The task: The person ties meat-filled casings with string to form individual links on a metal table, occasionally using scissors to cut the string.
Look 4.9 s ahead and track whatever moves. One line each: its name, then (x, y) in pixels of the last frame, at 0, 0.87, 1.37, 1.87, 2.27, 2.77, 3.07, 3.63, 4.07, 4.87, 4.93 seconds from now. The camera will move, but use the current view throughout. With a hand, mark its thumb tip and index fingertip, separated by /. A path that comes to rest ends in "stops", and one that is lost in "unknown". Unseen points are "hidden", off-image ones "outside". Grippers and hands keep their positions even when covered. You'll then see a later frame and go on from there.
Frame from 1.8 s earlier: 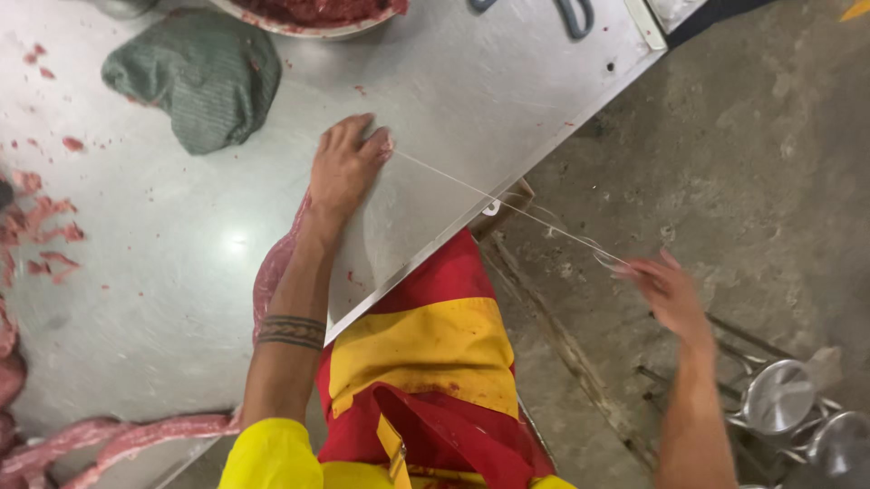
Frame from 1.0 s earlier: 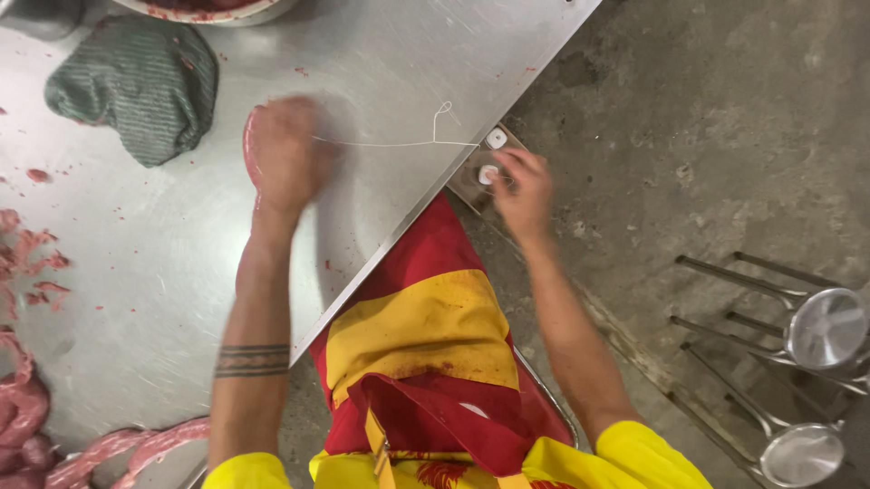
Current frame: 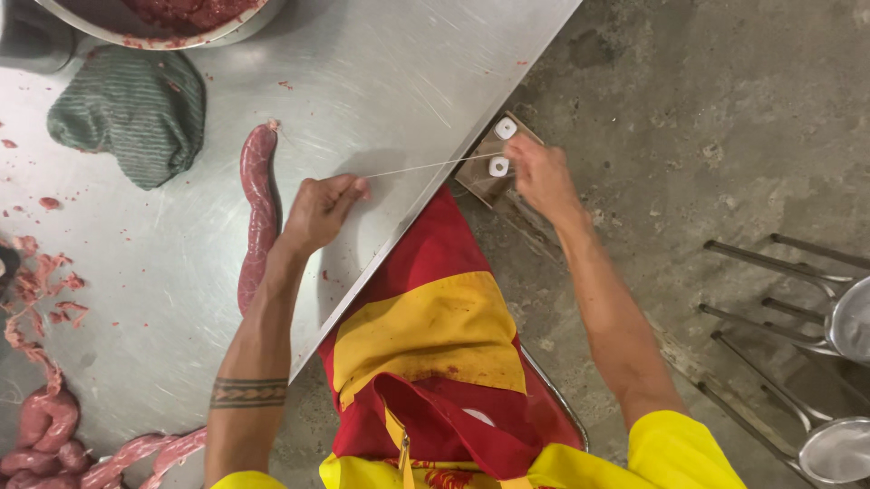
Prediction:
long meat-filled sausage casing: (261, 224) (257, 278) (273, 200) (293, 227) (247, 248) (320, 135) (277, 214) (319, 158) (273, 255) (308, 180) (298, 181)
thin white string: (435, 164) (330, 184) (303, 93) (375, 119) (375, 119) (438, 132) (481, 178) (414, 110) (406, 203) (410, 163) (353, 180)
left hand: (372, 188)/(373, 200) (329, 190)/(308, 164) (282, 243)/(255, 246) (309, 254)/(288, 241) (275, 141)/(250, 129) (327, 137)/(319, 117) (341, 127)/(325, 102) (339, 173)/(304, 125) (315, 151)/(297, 143) (321, 195)/(296, 151) (318, 194)/(286, 155)
right hand: (512, 158)/(504, 149) (332, 188)/(316, 166) (333, 66)/(335, 69) (272, 194)/(247, 150) (352, 71)/(339, 32) (550, 179)/(540, 136) (661, 283)/(648, 276) (463, 65)/(472, 16) (535, 264)/(494, 244) (456, 109)/(469, 72) (383, 144)/(381, 114)

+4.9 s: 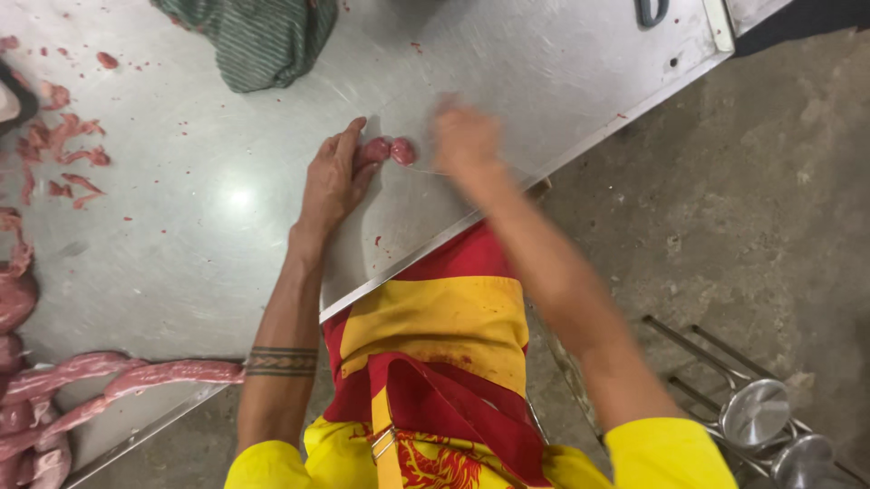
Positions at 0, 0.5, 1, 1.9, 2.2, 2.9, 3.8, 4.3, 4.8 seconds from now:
long meat-filled sausage casing: (374, 151) (366, 148) (363, 151) (365, 167) (347, 191) (362, 201) (353, 136) (300, 273) (296, 280)
thin white string: (428, 171) (484, 237) (501, 185) (518, 214) (421, 178) (509, 267) (520, 217) (453, 167) (479, 272)
left hand: (373, 169)/(365, 121) (363, 158)/(354, 134) (364, 193)/(380, 167) (366, 192)/(377, 179) (353, 206)/(324, 164) (362, 221)/(373, 211) (354, 170)/(370, 153) (363, 171)/(318, 134) (358, 171)/(363, 138)
right hand: (441, 149)/(451, 122) (609, 330)/(597, 319) (685, 240)/(702, 210) (661, 278)/(679, 252) (456, 160)/(476, 123) (626, 299)/(634, 298) (729, 332)/(730, 327) (366, 175)/(367, 165) (628, 390)/(616, 378)

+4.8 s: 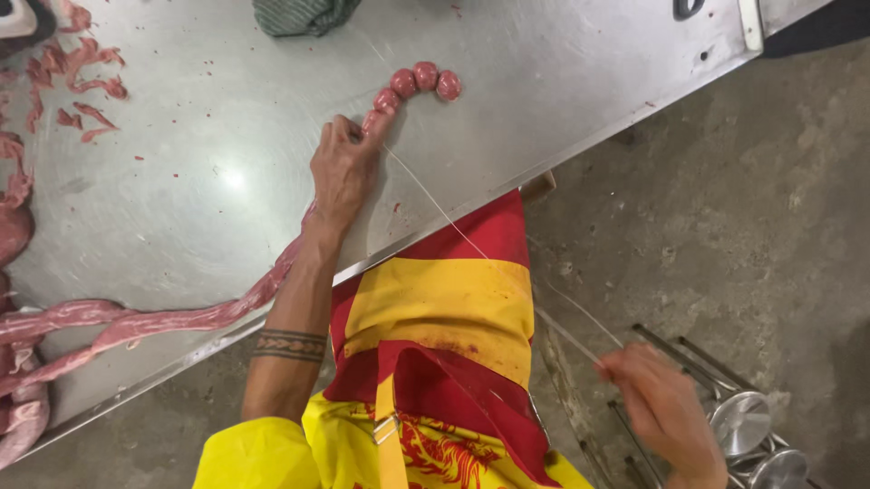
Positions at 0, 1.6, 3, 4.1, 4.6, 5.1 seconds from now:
long meat-filled sausage casing: (296, 249) (295, 250) (286, 258) (280, 273) (284, 258) (295, 222)
thin white string: (483, 254) (450, 195) (453, 212) (404, 174) (471, 216) (457, 211)
left hand: (370, 139)/(381, 104) (358, 178)/(346, 172) (362, 167)/(383, 138) (359, 171)/(341, 137) (373, 196)/(397, 181) (348, 144)/(350, 148)
right hand: (623, 374)/(613, 362) (521, 135)/(540, 114) (511, 201)/(527, 161) (490, 274)/(481, 220) (571, 220)/(577, 197) (524, 192)/(545, 162)

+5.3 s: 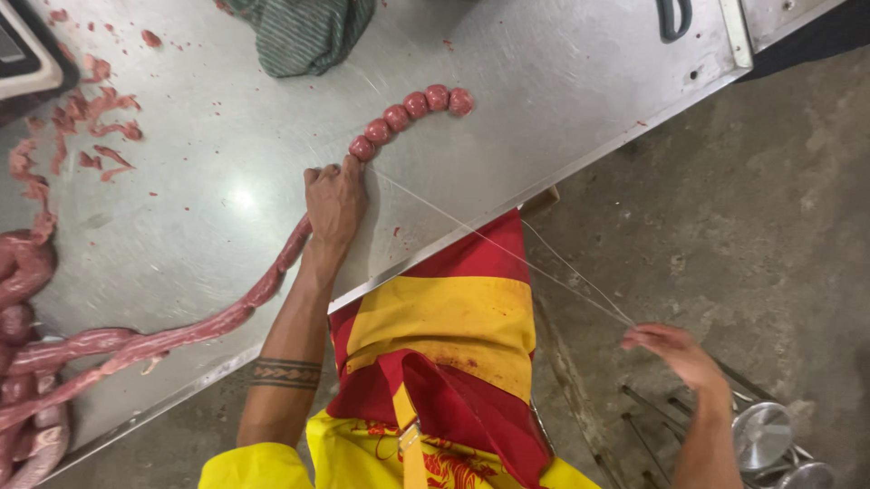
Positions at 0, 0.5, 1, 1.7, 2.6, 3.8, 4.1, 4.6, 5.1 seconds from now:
long meat-filled sausage casing: (298, 238) (307, 241) (294, 235) (274, 288) (258, 306) (341, 218) (341, 197) (326, 229) (297, 265)
thin white string: (496, 244) (440, 174) (461, 251) (407, 197) (521, 249) (481, 155) (510, 239) (464, 111) (501, 239)
left hand: (356, 168)/(355, 175) (363, 197)/(369, 183) (354, 182)/(351, 168) (317, 150)/(327, 152) (341, 175)/(353, 169) (333, 262)/(293, 230) (436, 120)/(439, 80) (428, 85)/(419, 86) (430, 102)/(426, 88)
right hand: (640, 337)/(629, 329) (454, 129)/(459, 117) (595, 352)/(580, 346) (369, 247)/(351, 224) (612, 292)/(606, 288) (546, 178)/(572, 152) (615, 339)/(611, 332) (503, 92)/(501, 95) (604, 363)/(583, 342)

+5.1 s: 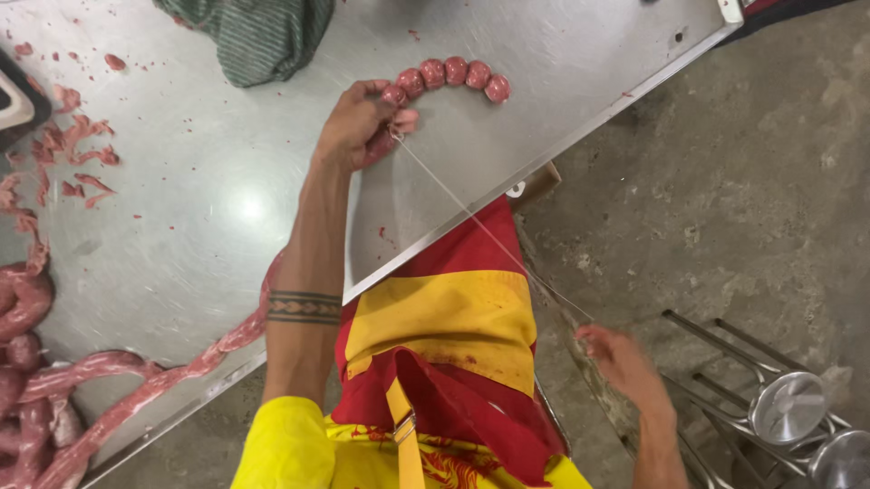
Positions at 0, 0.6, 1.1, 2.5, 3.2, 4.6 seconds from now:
long meat-filled sausage casing: (273, 278) (335, 191) (239, 221) (279, 200) (287, 168) (288, 141)
thin white string: (489, 234) (495, 210) (445, 175) (438, 117) (541, 200) (508, 200)
left hand: (392, 105)/(389, 90) (346, 226)/(299, 188) (157, 308)/(119, 319) (293, 279)/(240, 257) (382, 96)/(400, 80) (380, 92)/(398, 81)
right hand: (595, 355)/(573, 334) (681, 292)/(679, 300) (454, 55)/(451, 17) (448, 143)/(471, 124) (690, 318)/(678, 304) (647, 307)/(637, 297)

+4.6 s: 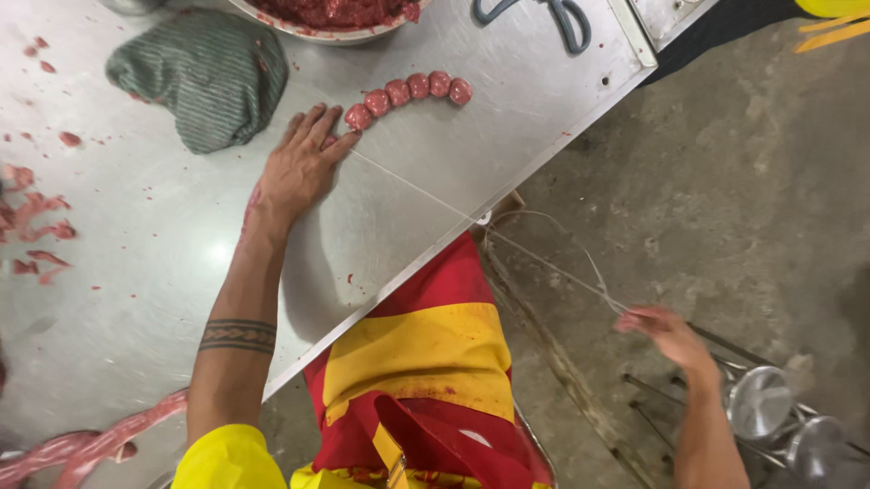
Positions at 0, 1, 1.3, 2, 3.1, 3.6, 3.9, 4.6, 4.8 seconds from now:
long meat-filled sausage casing: (252, 206) (244, 274) (304, 157) (233, 304) (245, 303) (257, 296) stops
thin white string: (483, 225) (450, 244) (481, 237) (403, 240) (476, 257) (450, 263) (456, 268) (389, 229) (454, 246)
left hand: (338, 147)/(355, 134) (304, 148)/(293, 137) (310, 177)/(321, 170) (289, 182)/(282, 168) (308, 182)/(299, 167) (317, 183)/(290, 165) (317, 179)/(289, 176) (320, 183)/(309, 156) (307, 174)/(295, 159)
right hand: (629, 318)/(618, 308) (578, 344)/(562, 317) (623, 331)/(631, 301) (391, 305)/(369, 253) (648, 361)/(634, 349) (579, 338)/(566, 327) (589, 334)/(575, 320) (408, 236)/(414, 195) (586, 355)/(580, 330)

